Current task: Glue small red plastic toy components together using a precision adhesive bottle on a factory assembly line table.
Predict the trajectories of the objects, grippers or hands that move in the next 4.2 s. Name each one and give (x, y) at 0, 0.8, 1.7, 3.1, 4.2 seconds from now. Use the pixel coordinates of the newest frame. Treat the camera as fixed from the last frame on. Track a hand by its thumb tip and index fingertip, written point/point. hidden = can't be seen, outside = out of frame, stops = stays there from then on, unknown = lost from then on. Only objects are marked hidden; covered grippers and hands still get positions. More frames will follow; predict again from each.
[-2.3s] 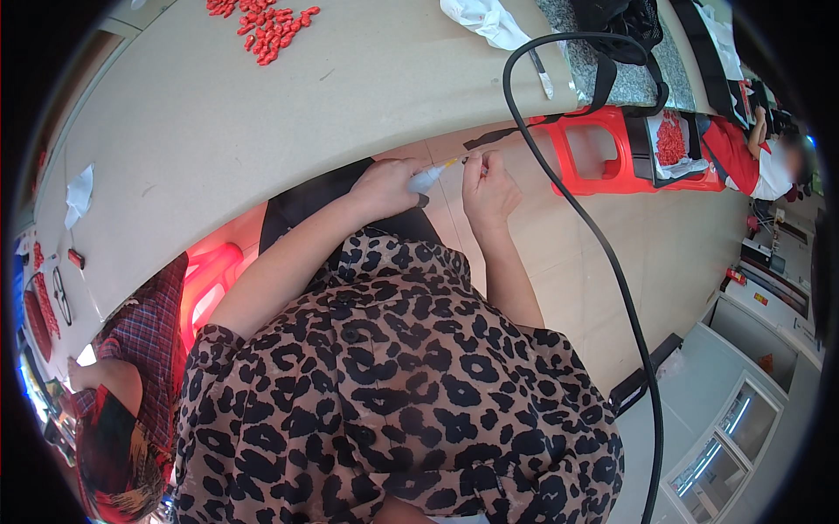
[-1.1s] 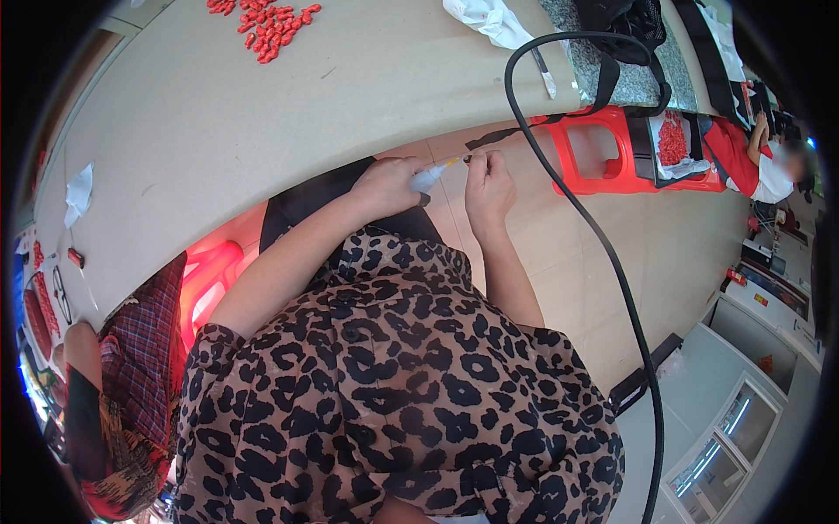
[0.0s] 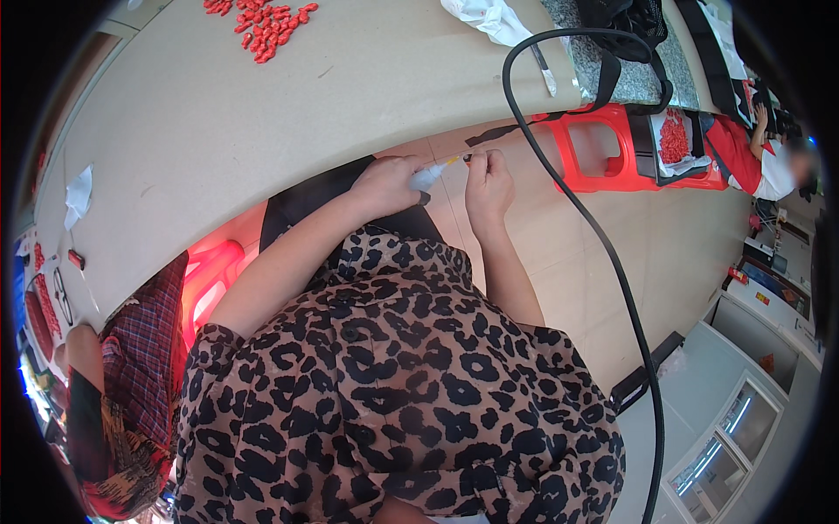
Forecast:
white glue bottle with yellow nozzle: (427, 177) (427, 177) (426, 176) (426, 178) (336, 133)
orange lighter: (469, 159) (468, 159) (472, 157) (471, 161) (441, 25)
left hand: (416, 198)/(419, 177) (421, 200)/(421, 175) (419, 199)/(421, 175) (420, 201)/(421, 175) (354, 170)/(354, 127)
right hand: (482, 154)/(478, 164) (481, 154)/(476, 165) (482, 151)/(480, 166) (481, 157)/(489, 166) (445, 30)/(460, 16)

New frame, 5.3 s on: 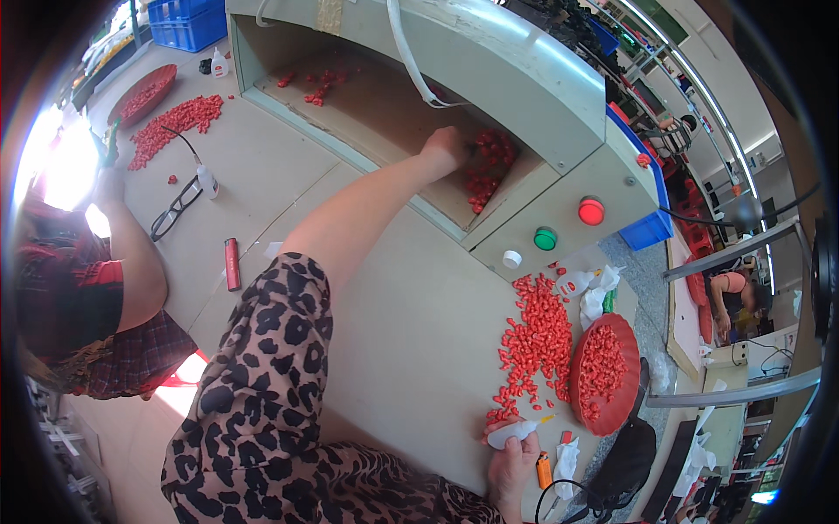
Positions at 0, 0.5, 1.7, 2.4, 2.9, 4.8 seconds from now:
white glue bottle with yellow nozzle: (513, 432) (511, 442) (511, 442) (500, 451) (492, 446) (499, 467)
small red plastic toy body: hidden hidden (467, 400) (466, 446) (451, 432) (449, 440)
left hand: (465, 150)/(470, 146) (473, 158)/(479, 153) (450, 396)/(475, 387) (449, 449)/(472, 435) (442, 438)/(457, 411) (441, 444)/(457, 420)
right hand: (516, 440)/(511, 422) (509, 453)/(509, 435) (495, 445)/(503, 433) (476, 452)/(483, 445) (495, 452)/(495, 436) (507, 469)/(509, 458)

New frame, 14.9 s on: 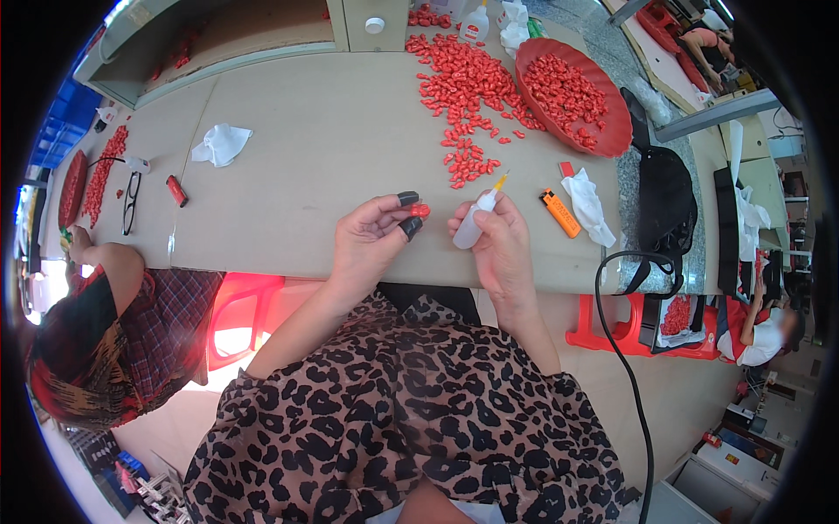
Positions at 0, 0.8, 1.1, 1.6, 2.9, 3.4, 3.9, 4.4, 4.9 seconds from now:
white glue bottle with yellow nozzle: (475, 220) (463, 228) (461, 222) (510, 197) (501, 236) (498, 248) (498, 257) (497, 260) (498, 253)
small red plastic toy body: (419, 211) (432, 220) (431, 219) (425, 221) (442, 229) (448, 233) stops
small red plastic toy part: hidden hidden hidden hidden (470, 220) (464, 228) (456, 236) stops
left hand: (414, 226)/(416, 199) (422, 226)/(424, 215) (424, 228)/(424, 215) (417, 230)/(422, 209) (432, 231)/(438, 216) (440, 237)/(445, 218) (442, 243)/(445, 225) (443, 250)/(445, 229) (442, 242)/(445, 227)
right hand: (480, 212)/(478, 201) (445, 222)/(442, 215) (444, 223)/(440, 214) (488, 192)/(493, 187) (482, 223)/(475, 216) (475, 236)/(472, 228) (467, 245)/(464, 238) stops

